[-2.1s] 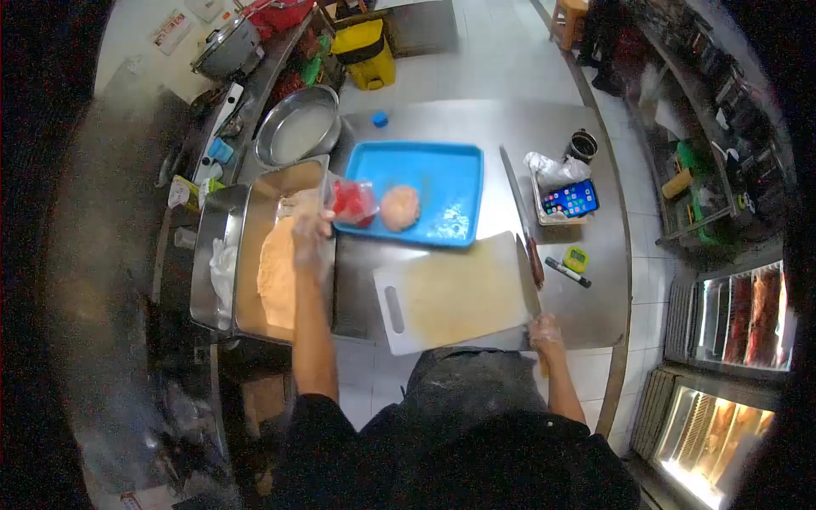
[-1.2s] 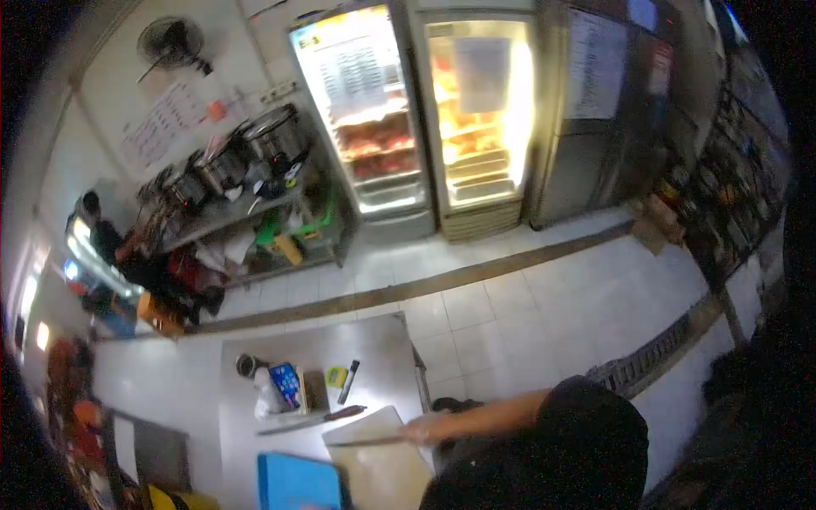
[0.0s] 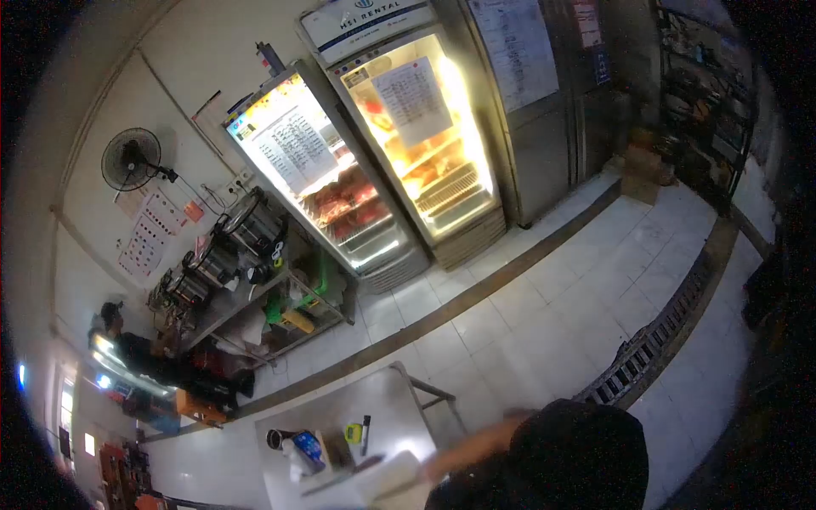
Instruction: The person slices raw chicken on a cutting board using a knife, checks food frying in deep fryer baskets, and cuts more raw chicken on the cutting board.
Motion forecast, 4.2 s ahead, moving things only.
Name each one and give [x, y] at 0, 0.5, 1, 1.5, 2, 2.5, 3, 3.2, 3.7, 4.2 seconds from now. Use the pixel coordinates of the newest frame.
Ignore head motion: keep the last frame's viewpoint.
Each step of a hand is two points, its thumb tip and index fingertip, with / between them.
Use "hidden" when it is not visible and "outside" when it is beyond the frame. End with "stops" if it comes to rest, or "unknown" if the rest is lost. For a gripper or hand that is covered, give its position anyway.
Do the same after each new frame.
left hand: [372, 479]/[365, 480] [366, 477]/[361, 478] [362, 479]/[358, 480] [356, 480]/[353, 481] outside outside outside outside outside outside
right hand: [402, 481]/[403, 478] [403, 481]/[404, 479] [408, 481]/[410, 478] [420, 478]/[423, 474] [433, 478]/[433, 474] [440, 475]/[441, 465] [433, 479]/[437, 468] [433, 479]/[436, 468] [430, 483]/[435, 471] [438, 476]/[437, 467]

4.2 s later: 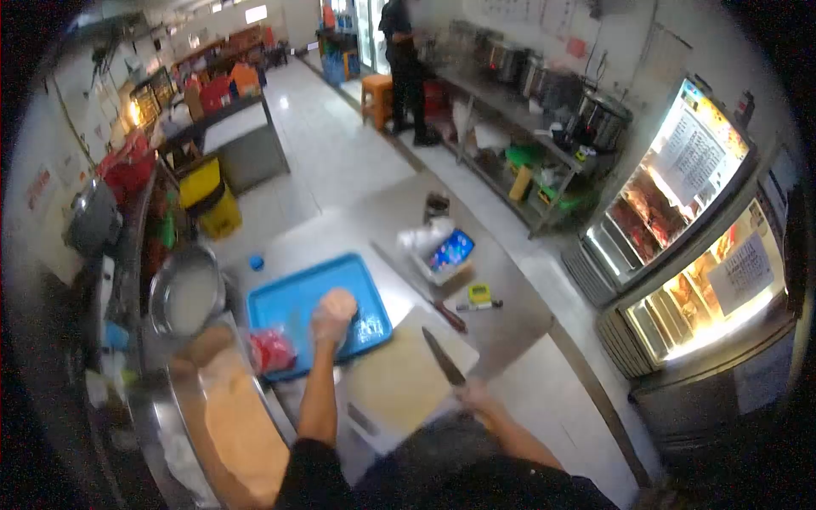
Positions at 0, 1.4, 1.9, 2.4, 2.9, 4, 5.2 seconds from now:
yellow-handled chef's knife: [446, 362] [362, 315] [376, 316] [363, 327] [389, 322] [443, 350] [435, 361]
large raw chicken breast: [338, 306] [330, 321] [350, 315] [334, 338] [331, 329] stops
raw chicken strip pieces: hidden hidden hidden [332, 306] [354, 285] [413, 377] [383, 405]
left hand: [343, 317]/[336, 305] [344, 329]/[344, 326] [372, 304]/[360, 295] [324, 315]/[325, 311] [340, 283]/[339, 281] [412, 387]/[397, 383] [425, 378]/[420, 373]
right hand: [453, 393]/[458, 387] [380, 340]/[388, 342] [393, 339]/[397, 341] [380, 347]/[385, 348] [414, 345]/[419, 345] [475, 366]/[476, 363] [461, 382]/[465, 381]

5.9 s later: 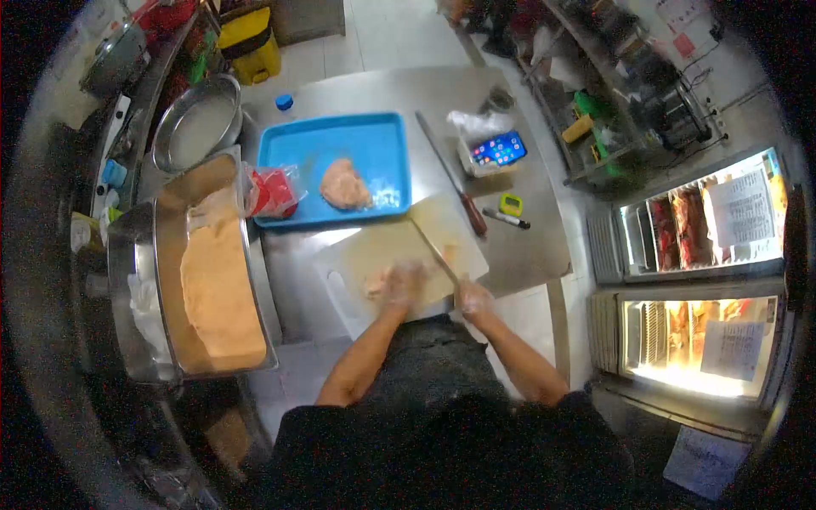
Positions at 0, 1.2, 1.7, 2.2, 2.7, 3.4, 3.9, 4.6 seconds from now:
yellow-handled chef's knife: [437, 256] [438, 281] [435, 266] [427, 273] [414, 259] [419, 270] [413, 259] [405, 267]
left hand: [427, 272]/[419, 270] [420, 279]/[413, 275] [416, 281]/[408, 279] [415, 283]/[409, 281] [412, 282]/[409, 278] [403, 285]/[396, 284] stops
right hand: [459, 288]/[462, 286] [458, 312]/[463, 310] [457, 297]/[462, 294] [451, 310]/[455, 303] [432, 292]/[436, 290] [444, 303]/[449, 301] [437, 294]/[438, 291] [430, 301]/[434, 299]

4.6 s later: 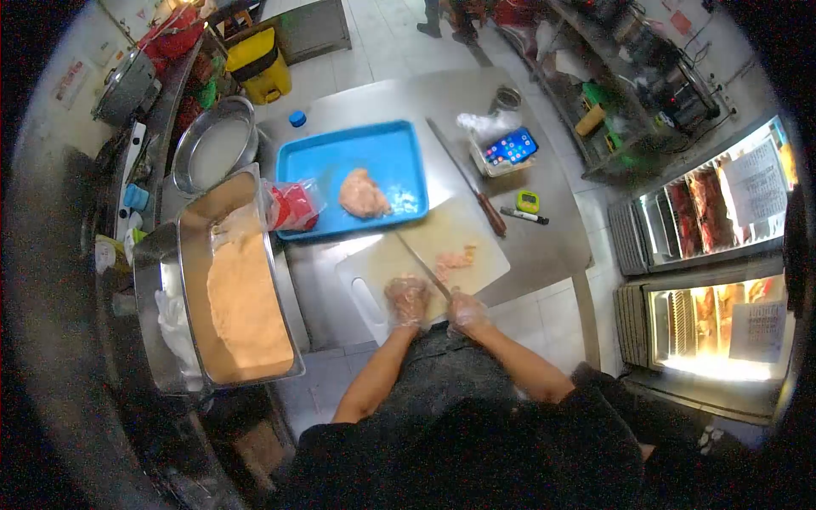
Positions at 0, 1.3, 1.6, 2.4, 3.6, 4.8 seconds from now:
yellow-handled chef's knife: [427, 270] [492, 248] [452, 264] [457, 254] [451, 261] [475, 249]
raw chicken strip pieces: [396, 292] [396, 292] [396, 292] [407, 287] [413, 282] hidden
handful of diced raw chicken: [454, 260] [454, 260] [450, 278] [429, 279] [429, 275] [406, 262]
left hand: [427, 291]/[422, 287] [444, 277]/[431, 266] [457, 272]/[437, 256] [418, 268]/[429, 270] [413, 266]/[419, 259] [414, 252]/[413, 256]
right hand: [453, 302]/[457, 300] [507, 280]/[513, 275] [483, 286]/[483, 287] [486, 275]/[491, 271] [488, 282]/[488, 277] [496, 278]/[497, 277]

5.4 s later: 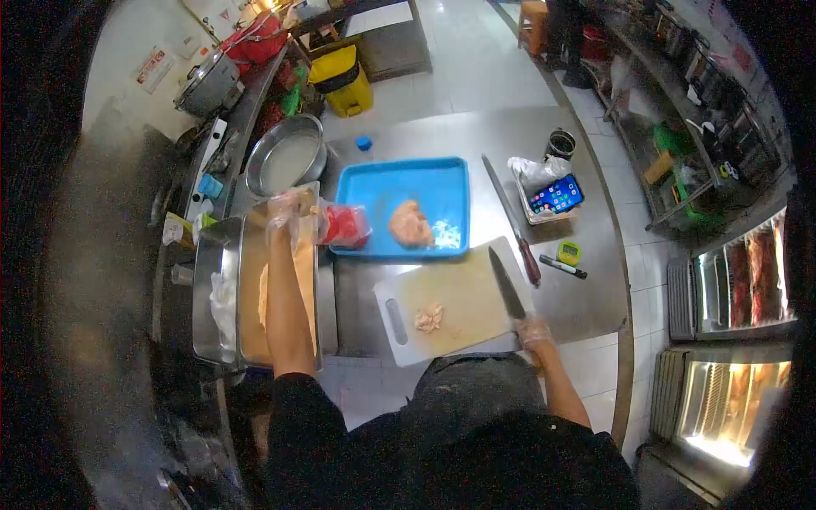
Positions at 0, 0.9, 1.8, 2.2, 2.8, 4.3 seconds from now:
yellow-handled chef's knife: [507, 288] [508, 287] [503, 293] [498, 292] [486, 296] [483, 303]
raw chicken strip pieces: [428, 317] [428, 317] [433, 318] [431, 315] [469, 300] [479, 301]
handful of diced raw chicken: [293, 201] [322, 220] stops
left hand: [300, 198]/[299, 200] [320, 213]/[320, 219] [426, 320]/[418, 317] [432, 316]/[430, 311] [465, 309]/[464, 306] [465, 312]/[462, 303]

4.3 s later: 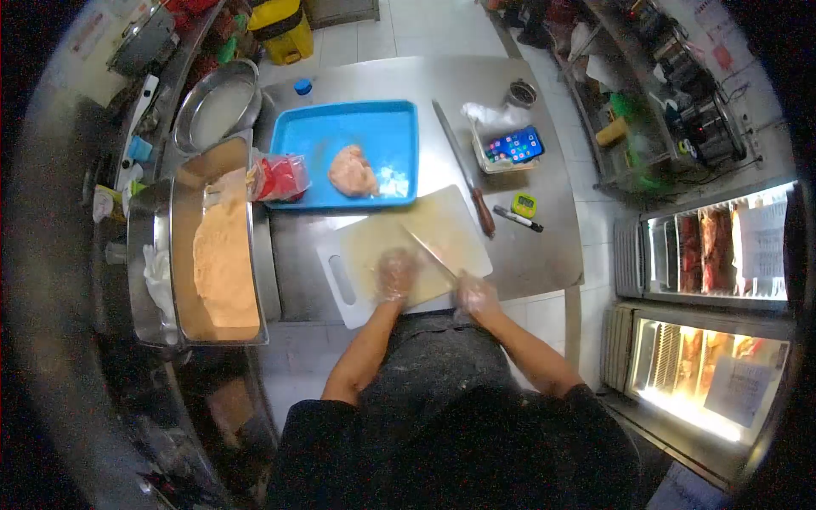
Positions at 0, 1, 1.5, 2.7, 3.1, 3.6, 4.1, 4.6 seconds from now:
yellow-handled chef's knife: [435, 256] [438, 270] [438, 284] [407, 274] [386, 259] [419, 294] [378, 262] [397, 278]
left hand: [416, 266]/[412, 256] [402, 269]/[402, 261] [400, 272]/[395, 265] [390, 275]/[384, 273] [384, 286]/[378, 280] [382, 280]/[376, 277] stops
right hand: [463, 288]/[463, 281] [466, 304]/[468, 300] [469, 317]/[469, 307] [431, 311]/[434, 306] [411, 300]/[415, 297] [445, 326]/[448, 322] [403, 304]/[407, 301] [417, 313]/[420, 312]

